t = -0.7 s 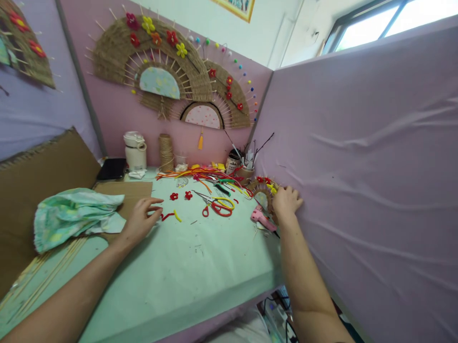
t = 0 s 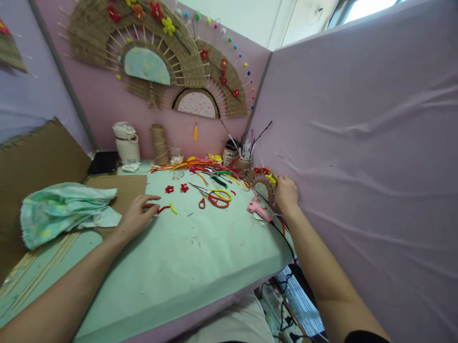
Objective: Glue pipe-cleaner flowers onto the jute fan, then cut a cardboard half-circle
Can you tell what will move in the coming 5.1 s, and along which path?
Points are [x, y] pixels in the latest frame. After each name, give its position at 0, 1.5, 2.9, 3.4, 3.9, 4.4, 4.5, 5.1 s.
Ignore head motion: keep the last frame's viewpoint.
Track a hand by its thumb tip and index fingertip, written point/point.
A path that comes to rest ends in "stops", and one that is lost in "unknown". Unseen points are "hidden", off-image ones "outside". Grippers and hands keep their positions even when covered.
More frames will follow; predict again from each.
mint green patterned cloth: [66, 211] [66, 211] [115, 192] [108, 189] [111, 190] [106, 187] [103, 185] [119, 183]
red pipe-cleaner flower: [170, 189] [170, 189] [165, 188] [199, 146] hidden hidden hidden hidden
left hand: [160, 204]/[161, 199] [155, 203]/[158, 198] [107, 201]/[114, 194] [100, 200]/[108, 194] [104, 201]/[111, 194] [100, 199]/[106, 193] [99, 199]/[105, 192] [111, 193]/[116, 188]
right hand: [280, 183]/[278, 182] [260, 184]/[262, 182] [168, 190]/[163, 185] [198, 150]/[198, 144] [177, 179]/[175, 181] [177, 141]/[175, 140] [172, 156]/[170, 155] [173, 208]/[170, 211]

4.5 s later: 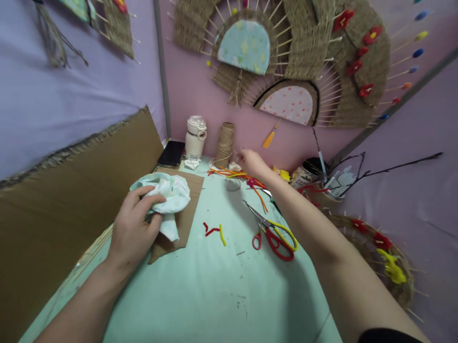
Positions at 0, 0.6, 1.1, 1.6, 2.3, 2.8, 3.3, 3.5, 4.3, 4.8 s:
mint green patterned cloth: [166, 195] [182, 198] [218, 184] [215, 196] [217, 201] stops
small cardboard piece: [175, 215] [175, 215] [175, 215] [175, 215] [175, 215] [158, 230] [158, 228] [152, 231] hidden [295, 276]
large red and yellow scissors: [276, 234] [276, 234] [276, 234] [276, 234] [300, 245] hidden hidden hidden hidden hidden
small red-handled scissors: [258, 237] [258, 237] [258, 237] [258, 237] [265, 223] [271, 225] [278, 226] stops
yellow pipe-cleaner scrap: [223, 234] [230, 242] hidden hidden hidden hidden hidden hidden hidden hidden
bent red pipe-cleaner scrap: [213, 231] [219, 233] [223, 242] hidden hidden hidden hidden hidden hidden hidden
left hand: [160, 208]/[166, 201] [171, 206]/[177, 200] [213, 187]/[221, 183] [224, 217]/[230, 204] outside [172, 253]/[169, 237] [151, 248]/[141, 234] [143, 254]/[138, 236] unknown
right hand: [238, 164]/[235, 161] [225, 233]/[221, 236] [231, 245]/[221, 249] unknown

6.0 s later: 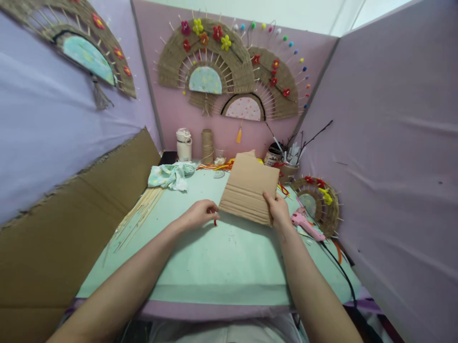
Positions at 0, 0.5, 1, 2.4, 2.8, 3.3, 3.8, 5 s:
small cardboard piece: [249, 189] [249, 187] [225, 204] [215, 190] [218, 182] [220, 189] [222, 218] [222, 228]
short red pipe-cleaner scrap: [215, 222] [235, 240] hidden hidden hidden hidden hidden hidden
left hand: [218, 213]/[218, 212] [233, 239]/[240, 243] [213, 186]/[211, 179] [193, 185]/[199, 187] [196, 184]/[205, 188] [207, 193]/[209, 198] [210, 221]/[211, 227] [180, 176]/[184, 167]
right hand: [262, 191]/[263, 192] [261, 189]/[262, 190] [240, 200]/[241, 200] [240, 211]/[234, 211] [241, 206]/[237, 206] [243, 203]/[237, 207] [259, 190]/[255, 197] [241, 209]/[239, 211]

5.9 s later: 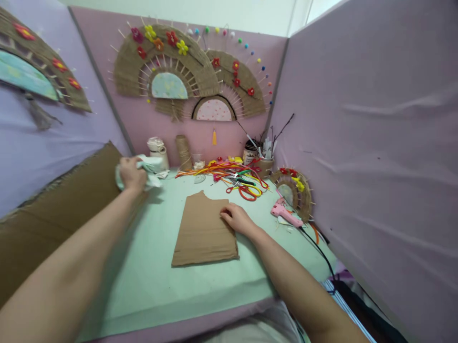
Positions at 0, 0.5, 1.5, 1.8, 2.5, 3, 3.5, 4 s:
mint green patterned cloth: [143, 171] [142, 179] [141, 194] stops
long cardboard sheet: [54, 214] [54, 214] [54, 214] outside [66, 319] [78, 315] [99, 306] [31, 256]
left hand: [142, 169]/[142, 162] [145, 175]/[146, 170] [22, 288]/[11, 277] [103, 238]/[102, 233] [39, 239]/[69, 221] [49, 240]/[76, 219] [58, 230]/[82, 210] outside
right hand: [222, 215]/[220, 216] [222, 215]/[221, 217] [113, 229]/[104, 227] [47, 208]/[2, 218] [96, 210]/[76, 223] [84, 185]/[76, 185] [95, 180]/[94, 181] [164, 148]/[163, 149]

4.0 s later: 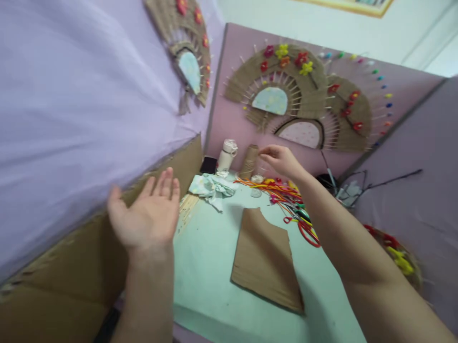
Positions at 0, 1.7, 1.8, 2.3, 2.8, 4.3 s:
small cardboard piece: [266, 259] [266, 259] [266, 259] [266, 259] [266, 259] [272, 225]
white half-circle template: hidden [249, 180] [249, 180] [261, 203] [285, 230] [343, 220]
left hand: [116, 185]/[145, 170] [243, 176]/[242, 175] [242, 180]/[241, 178] [249, 202]/[245, 205] [263, 221]/[254, 224] [264, 211]/[256, 203]
right hand: [262, 156]/[257, 156] [247, 166]/[244, 167] [247, 167]/[245, 168] [256, 178]/[253, 178] [291, 226]/[292, 232] [342, 225]/[336, 226]

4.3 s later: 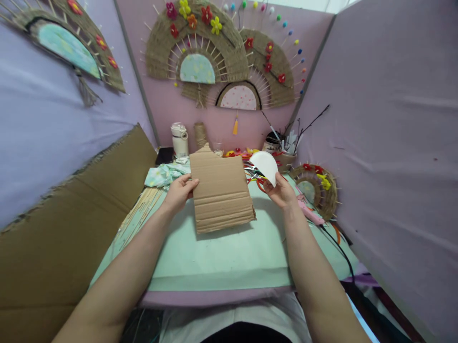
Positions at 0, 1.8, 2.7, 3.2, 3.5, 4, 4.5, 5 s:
small cardboard piece: [220, 191] [205, 202] [207, 249] [201, 178] [206, 176] [180, 170] [186, 174] [188, 180]
large red and yellow scissors: [263, 184] [268, 179] [250, 180] [264, 173] [269, 173] [233, 195] [235, 200] [237, 202]
white half-circle template: [266, 166] [216, 214] stops
left hand: [202, 180]/[202, 176] [192, 181]/[193, 180] [208, 202]/[211, 201] [209, 199]/[216, 189] [215, 193]/[219, 186] [201, 181]/[202, 174] [204, 184]/[204, 177] [209, 190]/[210, 183]
right hand: [274, 171]/[273, 174] [268, 182]/[267, 181] [243, 174]/[244, 183] [250, 169]/[254, 171] [258, 167]/[261, 173] [233, 186]/[222, 195] [234, 190]/[221, 200] [232, 188]/[223, 203]

